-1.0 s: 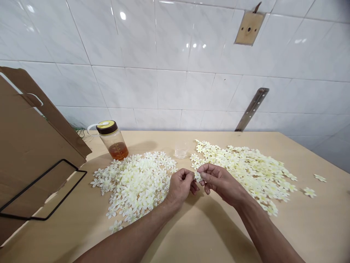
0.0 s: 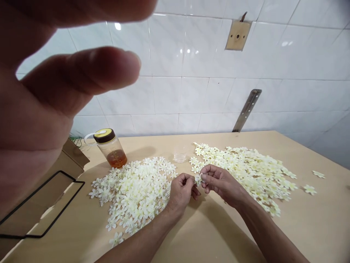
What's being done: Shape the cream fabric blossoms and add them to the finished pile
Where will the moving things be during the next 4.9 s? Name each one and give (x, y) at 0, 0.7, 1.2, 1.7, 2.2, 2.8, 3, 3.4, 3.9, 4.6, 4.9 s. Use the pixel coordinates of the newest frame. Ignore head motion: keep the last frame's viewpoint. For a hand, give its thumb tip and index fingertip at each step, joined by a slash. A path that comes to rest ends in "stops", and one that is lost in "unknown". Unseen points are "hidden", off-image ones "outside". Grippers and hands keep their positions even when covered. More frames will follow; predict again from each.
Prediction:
right hand: (204, 177)/(203, 176) (206, 175)/(204, 173) (206, 177)/(204, 172) (208, 174)/(206, 171) (200, 168)/(201, 172) (188, 166)/(188, 169) (198, 178)/(198, 179) (200, 177)/(198, 180) stops

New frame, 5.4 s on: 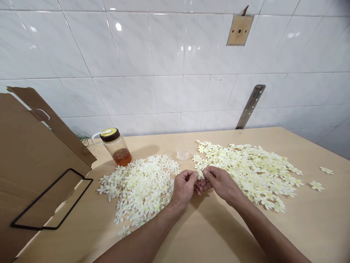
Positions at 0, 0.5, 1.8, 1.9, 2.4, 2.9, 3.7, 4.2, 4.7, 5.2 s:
cream fabric blossom: hidden hidden hidden hidden (197, 261) (201, 225) (207, 179) hidden hidden hidden
right hand: (204, 171)/(204, 180) (204, 172)/(204, 180) (207, 179)/(208, 183) (214, 225)/(214, 226) (208, 257)/outside (192, 245)/(193, 246) (211, 176)/(207, 172) (202, 161)/(203, 159) (201, 177)/(201, 175) (204, 174)/(203, 179)

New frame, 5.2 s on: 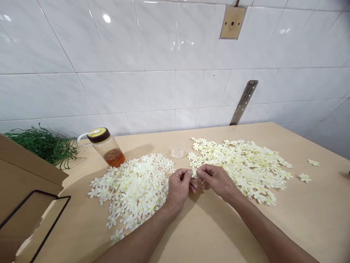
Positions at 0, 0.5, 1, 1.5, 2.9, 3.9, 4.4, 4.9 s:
cream fabric blossom: hidden (197, 171) (199, 163) hidden hidden hidden hidden hidden
right hand: (198, 172)/(198, 177) (200, 168)/(200, 176) (200, 164)/(198, 167) (195, 175)/(195, 176) (198, 169)/(200, 177) (200, 168)/(198, 169) (198, 173)/(197, 177) (199, 174)/(199, 181)

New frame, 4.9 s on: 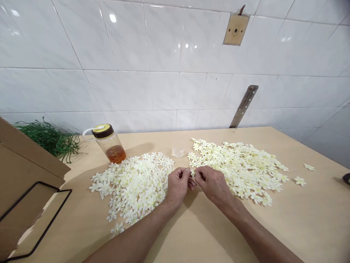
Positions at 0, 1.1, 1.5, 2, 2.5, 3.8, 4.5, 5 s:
right hand: (198, 173)/(198, 179) (200, 173)/(201, 183) (200, 172)/(202, 182) (199, 172)/(198, 179) (203, 166)/(203, 172) (189, 181)/(183, 176) (198, 174)/(198, 174) (199, 175)/(197, 180)

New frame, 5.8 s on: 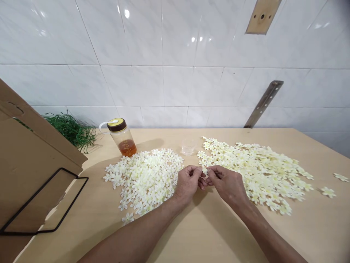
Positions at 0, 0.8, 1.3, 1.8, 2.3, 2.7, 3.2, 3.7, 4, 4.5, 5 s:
small stack of cream fabric blossoms: (205, 171) (206, 170) (201, 169) (201, 169) (200, 168) (200, 168) (200, 169) (200, 169) (203, 171) (199, 172) (194, 174)
cream fabric blossom: hidden (208, 171) (208, 169) (208, 170) (211, 171) (212, 169) (208, 167) (211, 167) (215, 170) (182, 162) hidden
left hand: (204, 168)/(204, 174) (205, 170)/(205, 175) (200, 166)/(199, 170) (201, 167)/(199, 171) (199, 166)/(198, 170) (199, 166)/(198, 170) (200, 166)/(198, 172) (200, 165)/(198, 171) (202, 167)/(201, 174) (207, 178)/(207, 191) (193, 172)/(192, 179)
right hand: (210, 171)/(207, 176) (210, 169)/(208, 174) (210, 169)/(209, 174) (207, 171)/(208, 170) (209, 172)/(212, 174) (214, 168)/(213, 171) (212, 168)/(212, 170) (216, 164)/(217, 170) (218, 165)/(218, 165) (183, 163)/(183, 166) (203, 172)/(202, 175)

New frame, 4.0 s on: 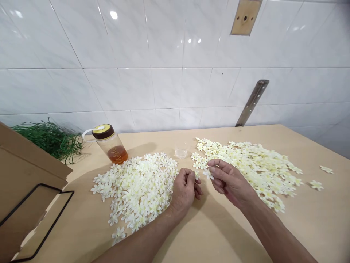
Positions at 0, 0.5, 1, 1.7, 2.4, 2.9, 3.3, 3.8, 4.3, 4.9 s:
small stack of cream fabric blossoms: (197, 175) (192, 177) (187, 179) (190, 181) stops
cream fabric blossom: (208, 174) (173, 169) hidden hidden hidden hidden hidden hidden hidden hidden
left hand: (195, 171)/(194, 178) (201, 181)/(202, 195) (187, 177)/(186, 184) (189, 179)/(190, 186) (189, 178)/(190, 187) (191, 179)/(191, 187) (193, 181)/(192, 186) (192, 180)/(191, 186) (191, 180)/(190, 186) (193, 182)/(193, 191)
right hand: (211, 168)/(211, 168) (175, 169)/(175, 172) (196, 176)/(196, 179) (195, 181)/(192, 186) (195, 182)/(192, 184) (195, 182)/(192, 186) (196, 182)/(192, 185) (199, 180)/(195, 183) (200, 174)/(200, 180) (194, 182)/(189, 173)

